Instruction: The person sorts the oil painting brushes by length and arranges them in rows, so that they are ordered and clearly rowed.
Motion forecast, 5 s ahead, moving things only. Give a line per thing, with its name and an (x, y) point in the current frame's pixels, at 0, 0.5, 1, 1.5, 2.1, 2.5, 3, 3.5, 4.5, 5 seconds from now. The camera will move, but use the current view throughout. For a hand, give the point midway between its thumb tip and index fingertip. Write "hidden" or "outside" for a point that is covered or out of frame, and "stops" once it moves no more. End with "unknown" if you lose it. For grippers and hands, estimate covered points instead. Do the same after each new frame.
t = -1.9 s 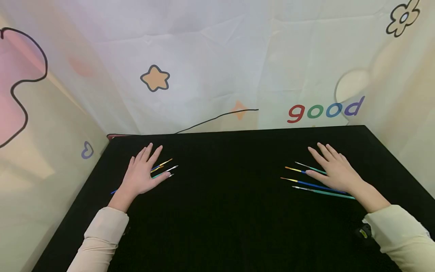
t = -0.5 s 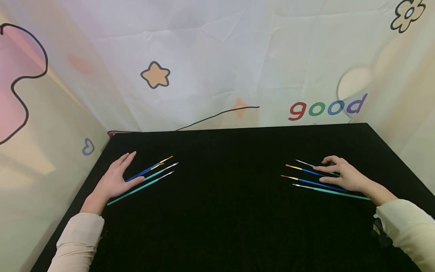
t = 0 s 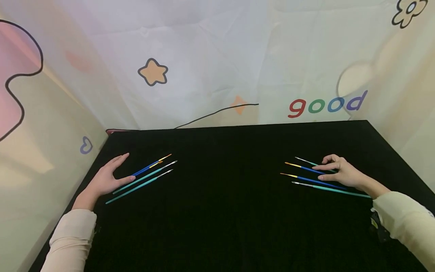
blue paintbrush with gold ferrule: (145, 169) (145, 169) (145, 169) (145, 168) (144, 169) (143, 169) (139, 163) (136, 159) (141, 153) (147, 154)
blue paintbrush with gold ferrule: (313, 171) (313, 171) (313, 171) (313, 171) (313, 171) (312, 170) (314, 169) (318, 162) (315, 160) (314, 157)
left hand: (140, 163) (141, 166) (145, 169) (148, 169) (148, 169) (147, 169) (144, 164) (142, 160) (148, 155) (153, 155)
right hand: (313, 171) (311, 171) (312, 171) (312, 171) (312, 171) (312, 170) (312, 168) (315, 161) (312, 158) (311, 156)

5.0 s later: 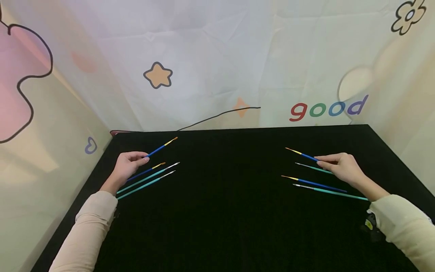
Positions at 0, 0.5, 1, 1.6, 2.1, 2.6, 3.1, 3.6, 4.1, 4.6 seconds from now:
blue paintbrush with gold ferrule: (151, 154) (159, 153) (169, 154) (175, 154) (180, 153) (181, 150) (186, 149) (189, 148) (192, 149) (196, 152)
blue paintbrush with gold ferrule: (315, 159) (311, 156) (307, 155) (300, 154) (293, 152) (289, 149) (285, 150) stops
left hand: (156, 156) (163, 155) (172, 155) (178, 155) (183, 154) (184, 151) (188, 149) (192, 149) (196, 149) (198, 152)
right hand: (312, 159) (308, 155) (304, 154) (297, 152) (291, 151) (288, 149) (283, 150) stops

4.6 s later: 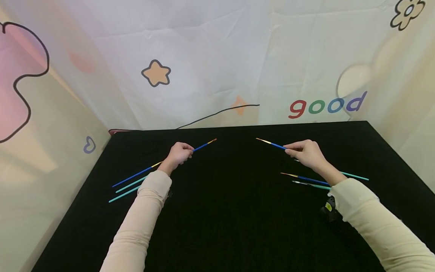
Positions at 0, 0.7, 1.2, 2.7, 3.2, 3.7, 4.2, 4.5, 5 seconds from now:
blue paintbrush with gold ferrule: (195, 150) (205, 154) (209, 154) (215, 156) stops
blue paintbrush with gold ferrule: (285, 148) (285, 149) (282, 148) (280, 149) (272, 147) (266, 148) (264, 150) (259, 151) (253, 152)
left hand: (198, 150) (207, 158) (212, 160) (217, 161) stops
right hand: (282, 148) (283, 149) (280, 148) (278, 150) (272, 149) (266, 150) (262, 151) (259, 149) (254, 149)

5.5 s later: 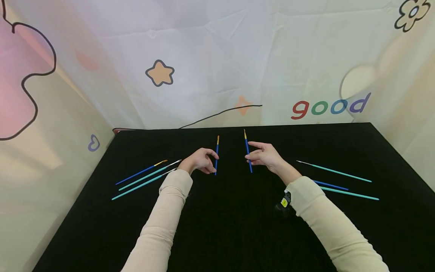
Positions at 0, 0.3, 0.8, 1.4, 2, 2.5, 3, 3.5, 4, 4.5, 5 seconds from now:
blue paintbrush with gold ferrule: (248, 151) (244, 152) (239, 154) (235, 156) (230, 157) (227, 158) (227, 156) stops
right hand: (248, 147) (244, 148) (239, 151) (234, 154) (230, 152) (227, 152) (227, 152) (227, 153) (229, 153) (235, 154) (241, 156)

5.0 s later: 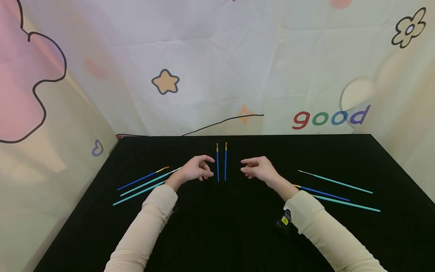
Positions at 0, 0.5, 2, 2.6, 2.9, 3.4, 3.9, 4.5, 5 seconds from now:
left hand: (216, 165) (212, 167) (186, 170) (177, 170) (176, 170) (173, 171) (170, 172) (159, 168) (154, 166)
right hand: (243, 163) (250, 164) (281, 169) (292, 173) (294, 175) (296, 179) (294, 182) stops

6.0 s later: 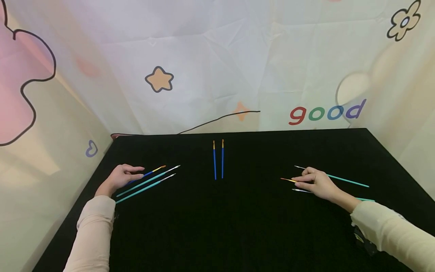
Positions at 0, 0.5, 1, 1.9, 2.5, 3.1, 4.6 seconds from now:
blue paintbrush with gold ferrule: (141, 178) (141, 178) (142, 174) (138, 173) (139, 165) (140, 164) (153, 162)
blue paintbrush with gold ferrule: (299, 182) (298, 181) (298, 181) (301, 181) (303, 180) (304, 177) (299, 171)
left hand: (151, 170) (153, 172) (152, 172) (148, 171) (149, 163) (152, 161) (165, 159)
right hand: (292, 180) (291, 179) (291, 179) (292, 177) (293, 175) (294, 172) (288, 163)

